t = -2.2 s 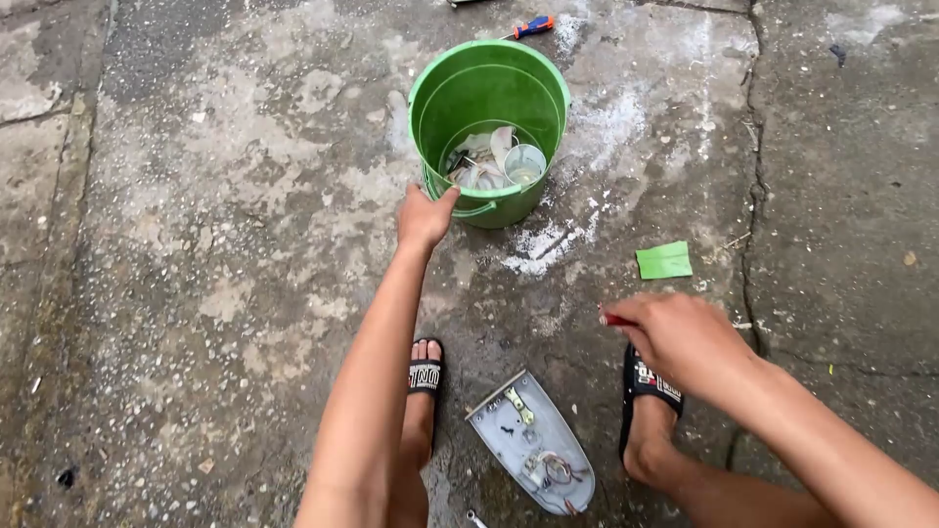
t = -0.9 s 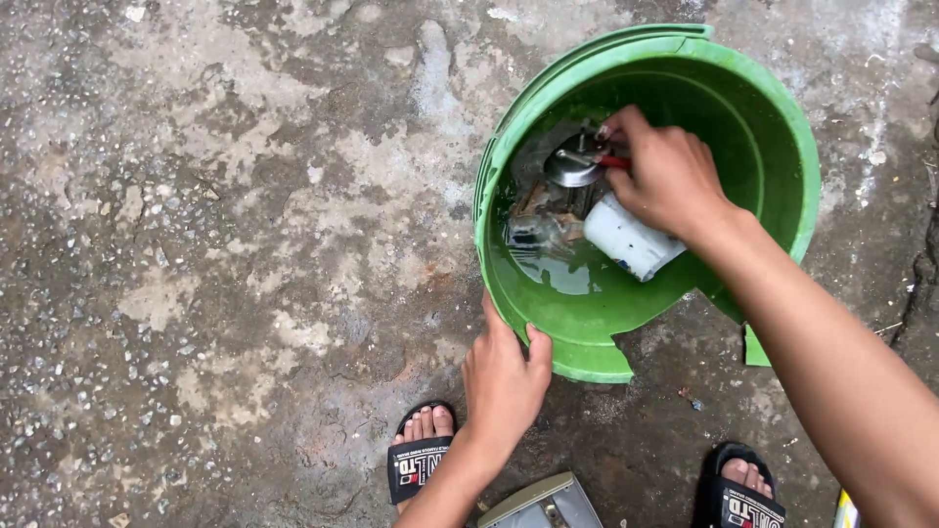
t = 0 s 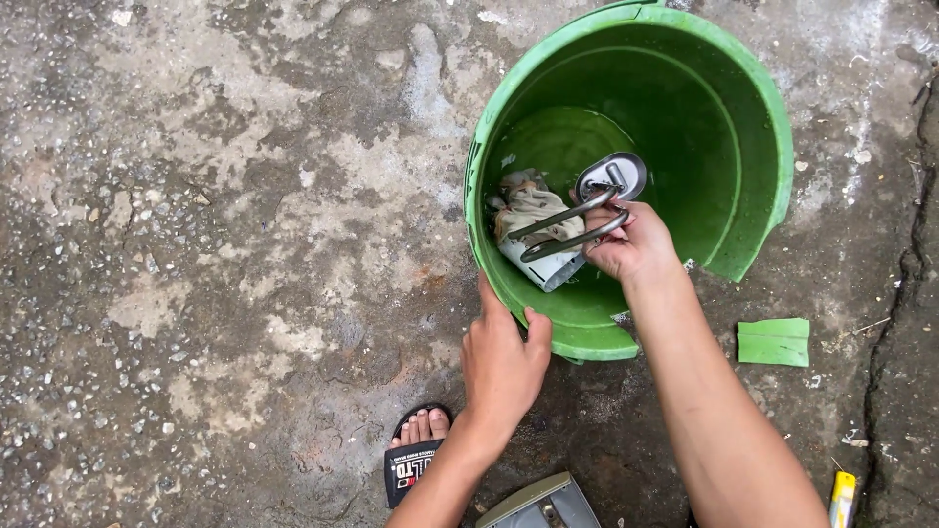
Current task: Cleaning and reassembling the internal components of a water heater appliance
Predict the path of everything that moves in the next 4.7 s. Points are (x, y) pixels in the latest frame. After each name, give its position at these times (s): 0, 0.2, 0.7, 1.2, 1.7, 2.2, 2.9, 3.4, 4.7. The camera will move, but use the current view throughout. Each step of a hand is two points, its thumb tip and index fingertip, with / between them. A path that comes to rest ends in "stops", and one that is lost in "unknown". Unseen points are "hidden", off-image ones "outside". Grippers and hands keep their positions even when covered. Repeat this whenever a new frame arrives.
green plastic bucket: (628, 182) (626, 181) (631, 183) (628, 174) (631, 178) (655, 190) (638, 243) (606, 242) (654, 196)
metal heating element with oval flange: (584, 207) (595, 210) (588, 193) (544, 148) (599, 121) (710, 155) outside outside (559, 516)
thin red stick tool: hidden hidden (593, 222) (551, 162) (640, 187) (829, 238) (661, 451) (612, 513) hidden
left hand: (527, 318)/(482, 261) (525, 316)/(481, 261) (530, 320)/(485, 263) (536, 314)/(491, 260) (540, 320)/(496, 267) (557, 321)/(506, 267) (561, 288)/(511, 245) (544, 267)/(511, 237) (551, 323)/(515, 255)
right hand: (600, 196)/(617, 196) (617, 199)/(636, 197) (614, 205)/(616, 183) (529, 180)/(532, 174) (642, 120)/(632, 117) (800, 203)/(814, 213) (662, 508)/(652, 513) (579, 515)/(579, 525) (562, 221)/(568, 217)

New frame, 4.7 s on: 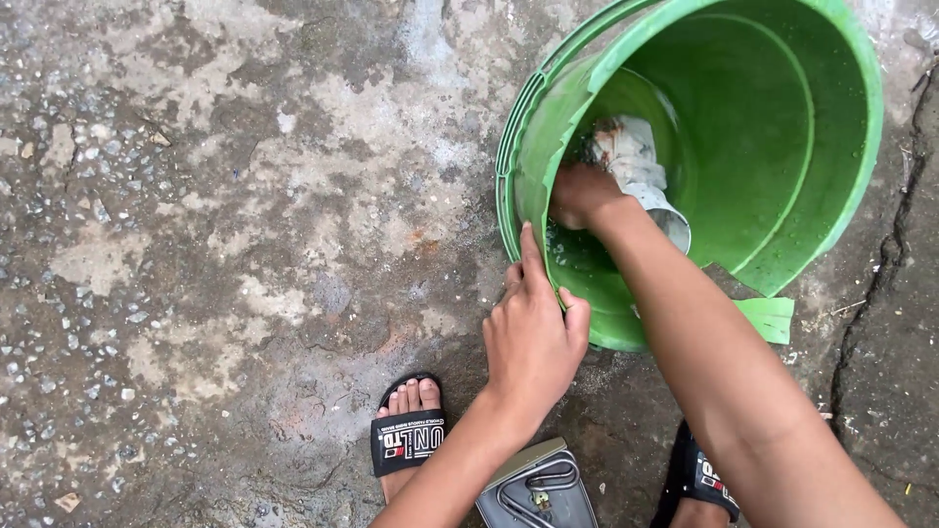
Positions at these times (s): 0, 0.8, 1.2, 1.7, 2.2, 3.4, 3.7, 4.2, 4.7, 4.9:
green plastic bucket: (687, 164) (690, 146) (669, 139) (663, 151) (663, 149) outside stops
black rubber gasket ring: hidden hidden hidden (559, 184) (651, 91) outside outside outside outside outside
thin red stick tool: hidden hidden hidden (607, 167) (627, 176) outside outside outside hidden hidden
left hand: (559, 299)/(522, 229) (561, 284)/(519, 216) (573, 268)/(524, 208) (560, 280)/(513, 222) (546, 249)/(493, 199) outside outside outside outside/(684, 494) (573, 482)/(563, 445)
right hand: (557, 199)/(562, 195) (592, 161)/(605, 162) (590, 179)/(594, 161) (563, 190)/(574, 191) (689, 63)/(652, 97) outside outside/(898, 499) outside outside outside

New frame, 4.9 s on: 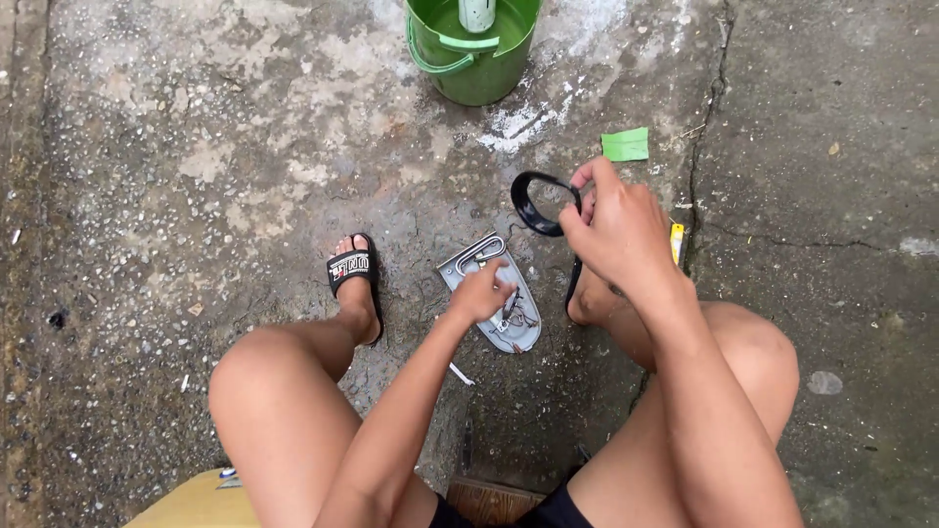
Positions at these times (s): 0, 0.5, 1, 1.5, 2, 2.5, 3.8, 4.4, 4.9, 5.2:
metal heating element with oval flange: (490, 279) (476, 255) (468, 249) outside outside outside outside outside outside outside
black rubber gasket ring: (546, 202) (529, 185) (483, 147) (474, 235) (140, 446) outside outside outside outside outside
thin red stick tool: hidden hidden hidden (556, 291) (313, 474) outside outside outside outside outside
left hand: (513, 286)/(507, 267) (494, 294)/(493, 280) (472, 291)/(474, 252) outside/(41, 500) outside outside outside outside outside outside
right hand: (573, 212)/(580, 192) (559, 188)/(563, 162) (518, 160)/(523, 132) (502, 258)/(504, 254) (198, 449)/(196, 448) outside outside outside outside outside

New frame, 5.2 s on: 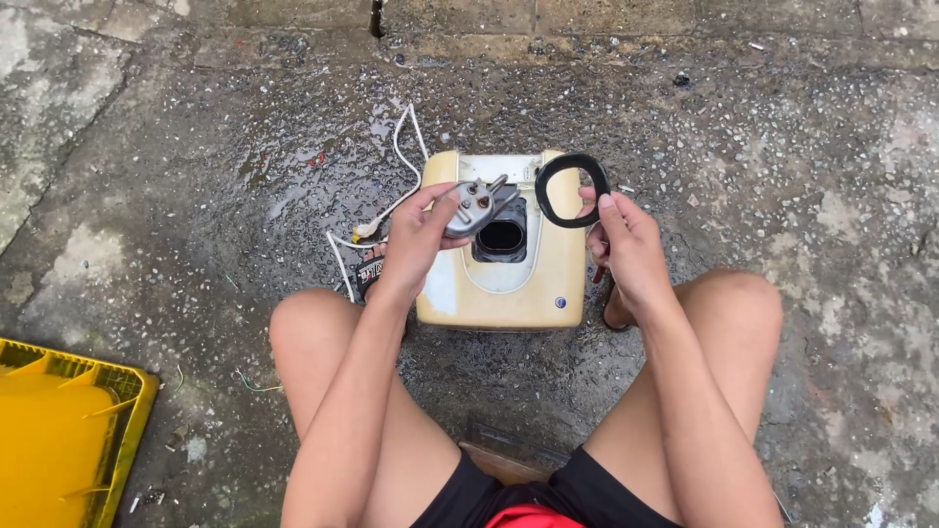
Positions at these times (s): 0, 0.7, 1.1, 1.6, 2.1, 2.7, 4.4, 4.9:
metal heating element with oval flange: (480, 204) (494, 228) (540, 209) (481, 234) (501, 258) stops
black rubber gasket ring: (572, 191) (655, 165) (657, 180) (622, 189) (519, 213) (521, 206) hidden hidden
thin red stick tool: (600, 271) (662, 257) (671, 273) (650, 273) (595, 271) (541, 268) hidden hidden
left hand: (455, 195)/(458, 187) (551, 208)/(543, 212) (541, 192)/(529, 194) (460, 226)/(457, 213) (501, 204)/(508, 193) (488, 194)/(504, 202) unknown
right hand: (606, 202)/(580, 197) (695, 177)/(667, 169) (692, 193)/(667, 184) (653, 195)/(631, 192) (554, 215)/(552, 196) (554, 200)/(538, 195) (674, 521)/(669, 507) outside

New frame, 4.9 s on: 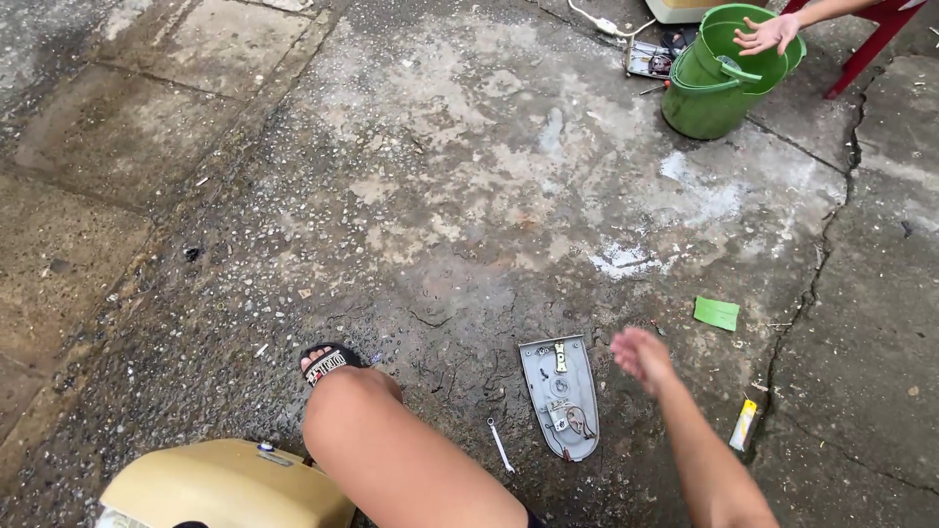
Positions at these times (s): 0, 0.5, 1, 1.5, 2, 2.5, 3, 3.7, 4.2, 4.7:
metal heating element with oval flange: outside outside outside outside outside outside outside (204, 515) (215, 519) outside
black rubber gasket ring: hidden outside outside outside outside (118, 496) (135, 512) (169, 486) (158, 484) (152, 468)
right hand: (627, 331)/(625, 329) (534, 350)/(527, 344) outside outside outside (127, 501)/(105, 479) (134, 513)/(115, 493) (160, 475)/(156, 454) (136, 463)/(127, 452) (143, 430)/(134, 428)

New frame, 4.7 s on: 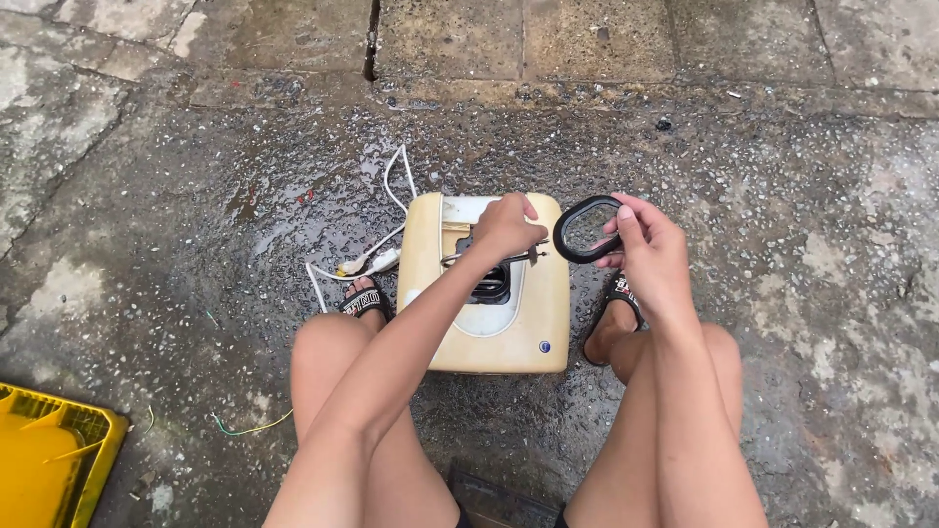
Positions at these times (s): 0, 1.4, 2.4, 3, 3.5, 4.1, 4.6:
metal heating element with oval flange: (499, 261) (501, 201) (526, 234) (528, 228) (520, 253) (519, 235) (524, 233)
black rubber gasket ring: (591, 229) (524, 229) (516, 239) (512, 245) (514, 267) stops
left hand: (542, 236)/(532, 225) (491, 240)/(494, 226) (494, 236)/(509, 230) (487, 223)/(500, 227) (499, 231)/(510, 238) (510, 240)/(515, 258) (500, 235)/(510, 261)
right hand: (630, 211)/(616, 199) (559, 205)/(543, 185) (549, 211)/(537, 214) (537, 213)/(529, 222) (529, 218)/(523, 238) (532, 225)/(529, 246) (531, 211)/(529, 240)

